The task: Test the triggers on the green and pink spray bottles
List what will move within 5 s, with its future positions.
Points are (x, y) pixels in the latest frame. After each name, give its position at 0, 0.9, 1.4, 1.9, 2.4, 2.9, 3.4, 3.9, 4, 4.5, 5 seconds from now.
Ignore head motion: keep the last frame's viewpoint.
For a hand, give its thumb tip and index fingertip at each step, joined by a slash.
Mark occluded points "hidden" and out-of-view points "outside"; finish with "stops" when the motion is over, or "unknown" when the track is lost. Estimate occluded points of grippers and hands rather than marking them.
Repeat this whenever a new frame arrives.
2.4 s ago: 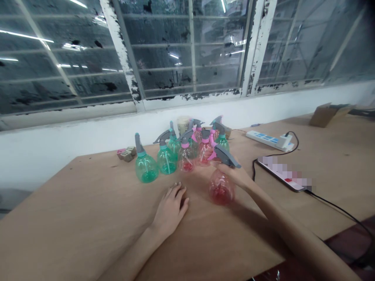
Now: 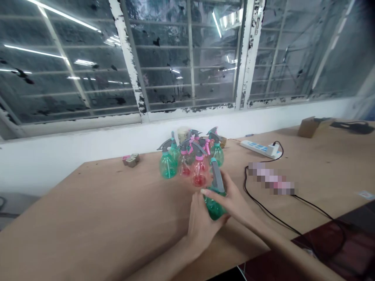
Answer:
green spray bottle: (215, 198) (222, 192) (215, 189) (197, 193) (198, 189) (204, 191) stops
right hand: (205, 190)/(212, 168) (218, 179)/(216, 164) (208, 174)/(210, 174) (189, 179)/(188, 166) (193, 175)/(189, 164) (198, 175)/(196, 167) (197, 174)/(196, 168) (195, 173)/(193, 162) (195, 173)/(193, 162) (197, 170)/(197, 166) (197, 169)/(199, 169)

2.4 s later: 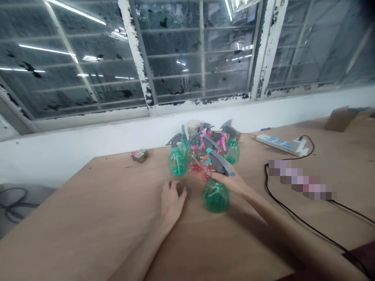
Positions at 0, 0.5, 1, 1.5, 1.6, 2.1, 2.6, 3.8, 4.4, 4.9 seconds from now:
green spray bottle: (216, 190) (224, 192) (224, 194) (223, 193) (223, 193) stops
left hand: (182, 189)/(181, 185) (184, 191)/(183, 186) (185, 192)/(183, 187) (185, 192)/(181, 184) (185, 192)/(181, 184) (185, 192)/(180, 184) (185, 192)/(180, 183) (192, 197)/(190, 188) stops
right hand: (208, 173)/(203, 160) (214, 173)/(211, 164) (213, 172)/(211, 165) (211, 171)/(208, 158) (211, 171)/(208, 159) (213, 167)/(212, 163) (214, 166)/(215, 166) (213, 168)/(213, 159) (214, 167)/(218, 168) (212, 170)/(211, 161)

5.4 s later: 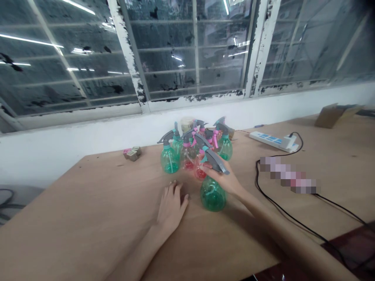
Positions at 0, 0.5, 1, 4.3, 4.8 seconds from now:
green spray bottle: (226, 145) (226, 145) (226, 145) (224, 146) (237, 157)
right hand: (202, 168)/(201, 157) (201, 167)/(201, 160) (201, 171)/(202, 167) (221, 143)/(222, 139) (234, 160)/(240, 153)

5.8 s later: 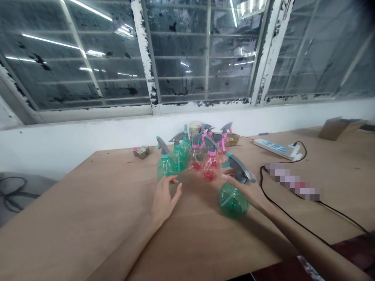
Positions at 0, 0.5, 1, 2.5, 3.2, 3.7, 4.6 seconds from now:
green spray bottle: (234, 195) (206, 185) (213, 188) (216, 188) stops
left hand: (178, 185)/(176, 178) (183, 189)/(183, 185) (184, 190)/(183, 186) (184, 190)/(183, 187) (184, 191)/(185, 194) stops
right hand: (224, 177)/(226, 171) (197, 169)/(198, 160) (201, 174)/(203, 165) (206, 170)/(208, 161) stops

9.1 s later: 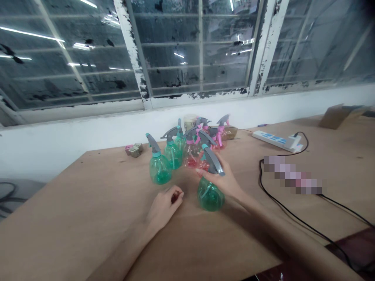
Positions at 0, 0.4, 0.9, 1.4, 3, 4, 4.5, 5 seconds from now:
green spray bottle: (211, 188) (211, 188) (211, 189) (192, 180) (183, 163) stops
pink spray bottle: (221, 134) (221, 134) (221, 134) (221, 134) (219, 134) (223, 201) (206, 210) (204, 209)
left hand: (181, 195)/(182, 198) (181, 194)/(182, 198) (180, 195)/(182, 198) (179, 194)/(178, 196) (178, 195)/(178, 191) (190, 202)/(189, 195) (208, 227)/(203, 198) unknown
right hand: (199, 171)/(202, 154) (199, 170)/(202, 156) (201, 168)/(204, 162) (180, 161)/(183, 153) (216, 130)/(218, 127) (214, 195)/(214, 186) (199, 213)/(202, 181) (195, 178)/(196, 168)

